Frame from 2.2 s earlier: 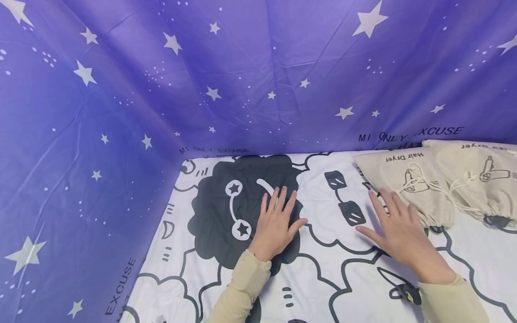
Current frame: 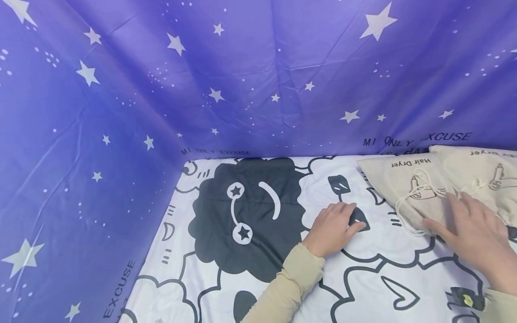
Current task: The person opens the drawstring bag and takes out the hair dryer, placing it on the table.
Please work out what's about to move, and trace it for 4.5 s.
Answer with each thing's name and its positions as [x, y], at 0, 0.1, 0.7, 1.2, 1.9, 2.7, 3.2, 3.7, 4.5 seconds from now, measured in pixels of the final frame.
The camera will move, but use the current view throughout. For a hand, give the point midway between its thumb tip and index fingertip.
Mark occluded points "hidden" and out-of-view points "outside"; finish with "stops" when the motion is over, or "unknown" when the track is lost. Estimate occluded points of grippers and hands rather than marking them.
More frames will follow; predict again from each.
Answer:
left hand: [367, 214] [370, 215] [389, 220] [398, 224] [415, 232] [431, 224] [428, 222] [419, 220] [413, 224]
right hand: [445, 205] [449, 203] [458, 207] [460, 209] [453, 216] [459, 210] [453, 210] [440, 210] [433, 219]

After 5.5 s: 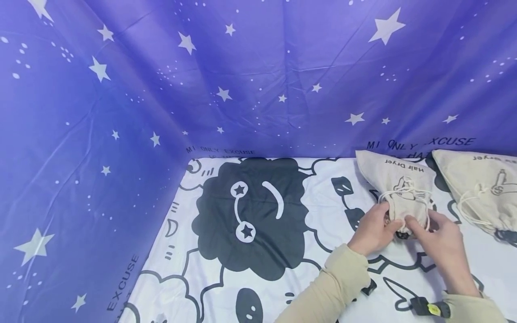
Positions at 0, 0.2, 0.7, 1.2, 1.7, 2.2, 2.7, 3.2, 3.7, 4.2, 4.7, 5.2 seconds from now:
beige drawstring hair dryer bag: [402, 187] [396, 187] [384, 187] [371, 188] [356, 188] [345, 188] [336, 188] [327, 188] [313, 185] [302, 184] [293, 184] [289, 186]
left hand: [406, 219] [400, 220] [389, 220] [379, 222] [363, 219] [352, 219] [343, 219] [332, 219] [320, 216] [308, 215] [298, 214] [294, 214]
right hand: [424, 214] [420, 213] [407, 213] [394, 213] [377, 211] [364, 212] [354, 210] [344, 209] [330, 207] [318, 206] [308, 207] [305, 209]

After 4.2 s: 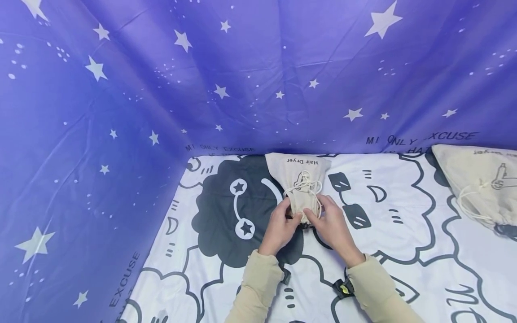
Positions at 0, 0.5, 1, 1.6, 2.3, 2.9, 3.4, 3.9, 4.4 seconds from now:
beige drawstring hair dryer bag: [301, 181] [292, 181] [288, 183] stops
left hand: [307, 212] [296, 210] [293, 211] [292, 214] [282, 216] [288, 222] [290, 218] [290, 213] [285, 214]
right hand: [317, 203] [306, 204] [303, 206] [303, 209] [310, 215] [306, 229] stops

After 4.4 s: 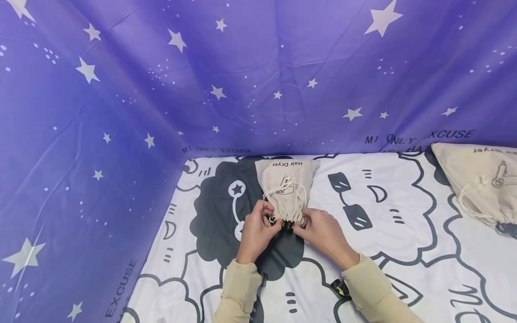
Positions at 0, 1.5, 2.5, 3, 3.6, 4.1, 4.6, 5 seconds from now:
left hand: [284, 217] [278, 219] [276, 217] [269, 217] [266, 216] [264, 215] [258, 216] [257, 216]
right hand: [308, 228] [315, 226] [316, 224] [323, 224] [326, 221] [329, 218] [332, 221] [332, 222]

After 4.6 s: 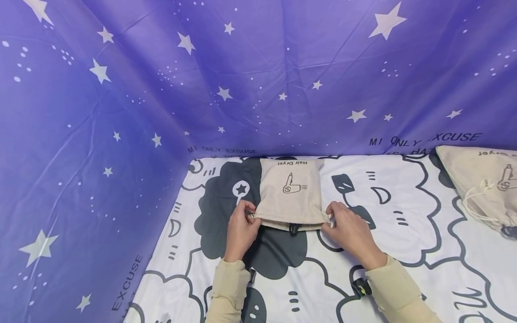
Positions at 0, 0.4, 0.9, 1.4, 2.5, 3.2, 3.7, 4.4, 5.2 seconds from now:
dark green hair dryer: [293, 229] [293, 229] [293, 229] [293, 229] [293, 229] [293, 229] [286, 232] [276, 233] hidden
left hand: [262, 215] [261, 216] [263, 217] [263, 216] [269, 211] [266, 211] [263, 201] [258, 195] [254, 214]
right hand: [336, 221] [335, 223] [331, 226] [318, 240] [307, 232] [330, 225] [325, 232] [319, 230] [339, 178]

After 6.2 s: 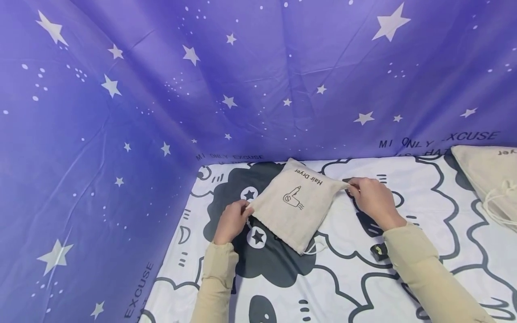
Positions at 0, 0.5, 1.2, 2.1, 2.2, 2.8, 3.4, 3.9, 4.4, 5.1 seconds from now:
left hand: [259, 210] [260, 201] [260, 220] [283, 233] [283, 233] [280, 232] [270, 235] [263, 234] [261, 232] [275, 227]
right hand: [356, 187] [362, 198] [350, 188] [351, 188] [352, 189] [356, 190] [360, 193] [362, 193] [358, 191] [349, 183]

